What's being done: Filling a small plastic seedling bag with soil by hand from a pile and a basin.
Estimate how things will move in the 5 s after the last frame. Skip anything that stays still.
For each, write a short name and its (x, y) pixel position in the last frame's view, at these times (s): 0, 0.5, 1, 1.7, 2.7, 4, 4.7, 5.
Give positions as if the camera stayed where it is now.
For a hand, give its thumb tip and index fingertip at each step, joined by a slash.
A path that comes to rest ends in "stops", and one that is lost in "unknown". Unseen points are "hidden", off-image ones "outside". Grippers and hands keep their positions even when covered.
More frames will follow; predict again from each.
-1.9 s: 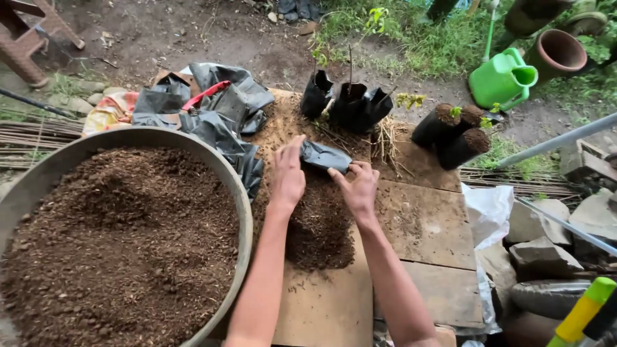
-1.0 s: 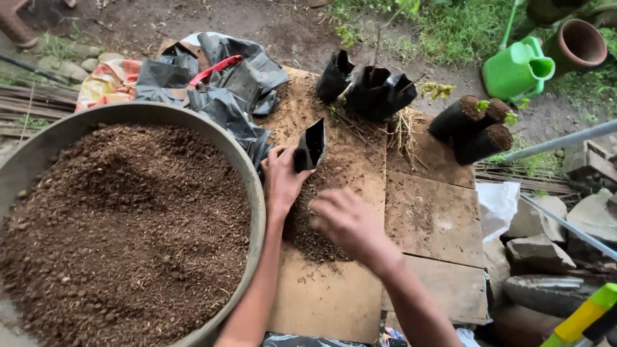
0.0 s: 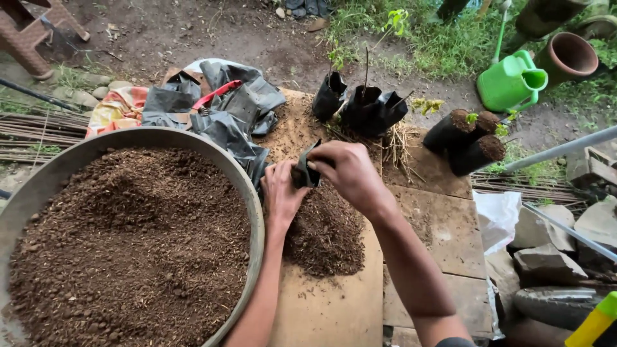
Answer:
left hand: (313, 188)/(300, 168) (316, 189)/(301, 166) (315, 186)/(298, 169) (322, 181)/(302, 164) (320, 187)/(299, 162) (320, 191)/(308, 161) (323, 187)/(307, 159) (319, 192)/(307, 154)
right hand: (311, 166)/(306, 160) (315, 162)/(305, 166) (349, 199)/(344, 183) (328, 233)/(324, 227) (306, 245)/(288, 240) (314, 159)/(301, 154) (329, 262)/(327, 240) (328, 247)/(323, 236)

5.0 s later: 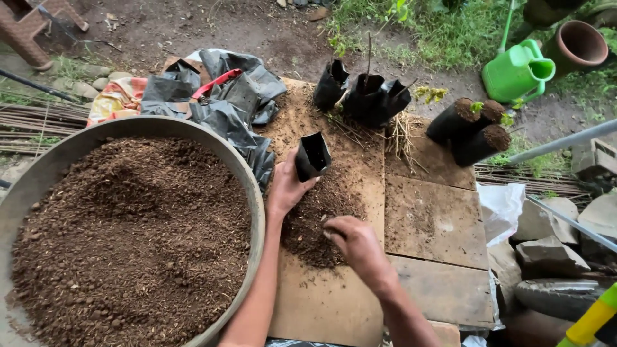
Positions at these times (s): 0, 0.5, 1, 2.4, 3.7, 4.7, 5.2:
left hand: (320, 182)/(306, 143) (320, 181)/(309, 149) (321, 176)/(306, 143) (325, 172)/(303, 146) (326, 168)/(299, 138) (326, 175)/(312, 137) (328, 179)/(304, 140)
right hand: (328, 236)/(323, 226) (318, 154)/(312, 142) (322, 172)/(322, 173) (308, 152)/(299, 143) (328, 166)/(329, 163) (312, 276)/(298, 252) (335, 260)/(311, 247)

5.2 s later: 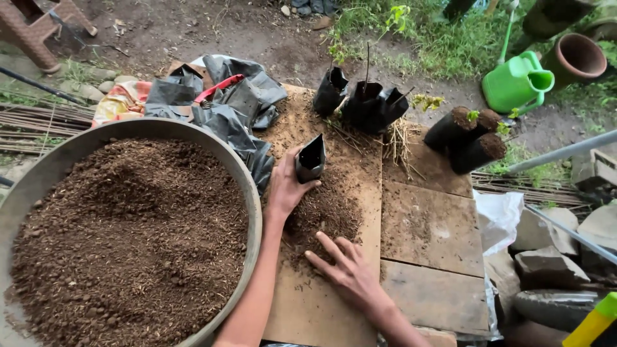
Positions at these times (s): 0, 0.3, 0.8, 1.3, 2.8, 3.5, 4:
left hand: (327, 184)/(304, 145) (326, 188)/(297, 142) (290, 157)/(305, 135) (283, 157)/(301, 138) (325, 189)/(306, 140) (321, 183)/(298, 138) (328, 189)/(291, 139)
right hand: (332, 265)/(309, 251) (326, 268)/(310, 252) (317, 159)/(309, 158) (334, 154)/(332, 126) (330, 233)/(326, 214) (323, 234)/(327, 202) (329, 225)/(322, 217)

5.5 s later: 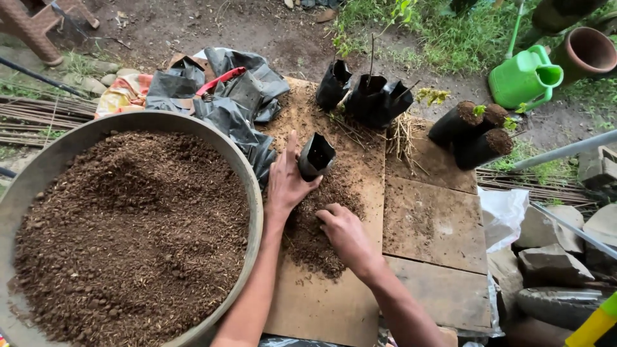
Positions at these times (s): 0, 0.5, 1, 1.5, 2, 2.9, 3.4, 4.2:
left hand: (320, 176)/(294, 131) (323, 175)/(294, 129) (314, 177)/(296, 125) (269, 151)/(292, 128) (294, 150)/(305, 120) (330, 169)/(304, 127) (330, 181)/(293, 129) (332, 182)/(297, 129)
right hand: (322, 225)/(318, 215) (326, 165)/(323, 155) (329, 164)/(329, 156) (303, 218)/(298, 212) (311, 201)/(306, 195) (346, 162)/(342, 149) (323, 208)/(324, 183) (330, 164)/(324, 155)

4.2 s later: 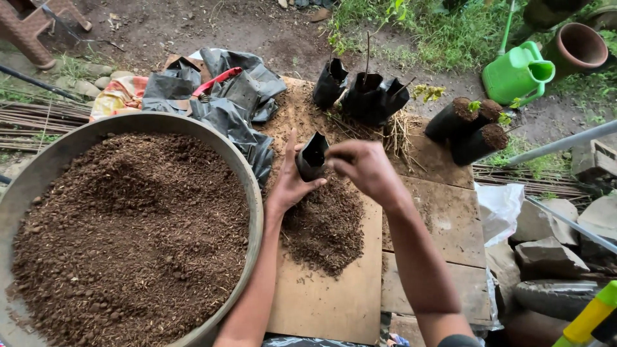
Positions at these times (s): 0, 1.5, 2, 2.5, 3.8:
left hand: (330, 181)/(296, 129) (330, 178)/(304, 127) (339, 177)/(305, 127) (266, 159)/(294, 129) (325, 179)/(301, 131)
right hand: (329, 163)/(323, 154) (328, 159)/(321, 150) (326, 185)/(326, 177) (292, 212)/(293, 210) (317, 149)/(312, 138)

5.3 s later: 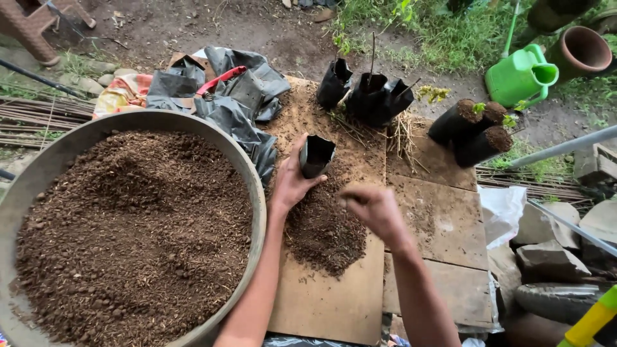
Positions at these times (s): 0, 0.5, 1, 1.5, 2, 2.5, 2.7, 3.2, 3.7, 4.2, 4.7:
left hand: (329, 180)/(309, 134) (330, 179)/(312, 137) (327, 177)/(297, 131) (328, 174)/(300, 130) (332, 178)/(300, 128) (323, 180)/(298, 129) (319, 176)/(294, 126) (289, 161)/(295, 126) (293, 161)/(305, 133) (296, 161)/(305, 129) (283, 164)/(297, 133)
right hand: (343, 202)/(336, 195) (343, 169)/(341, 146) (327, 255)/(336, 212) (317, 199)/(321, 183) (367, 128)/(356, 135) (363, 102)/(327, 105) (357, 112)/(328, 98) (296, 177)/(310, 152) (289, 179)/(307, 136) (295, 169)/(315, 135) (290, 179)/(309, 133)

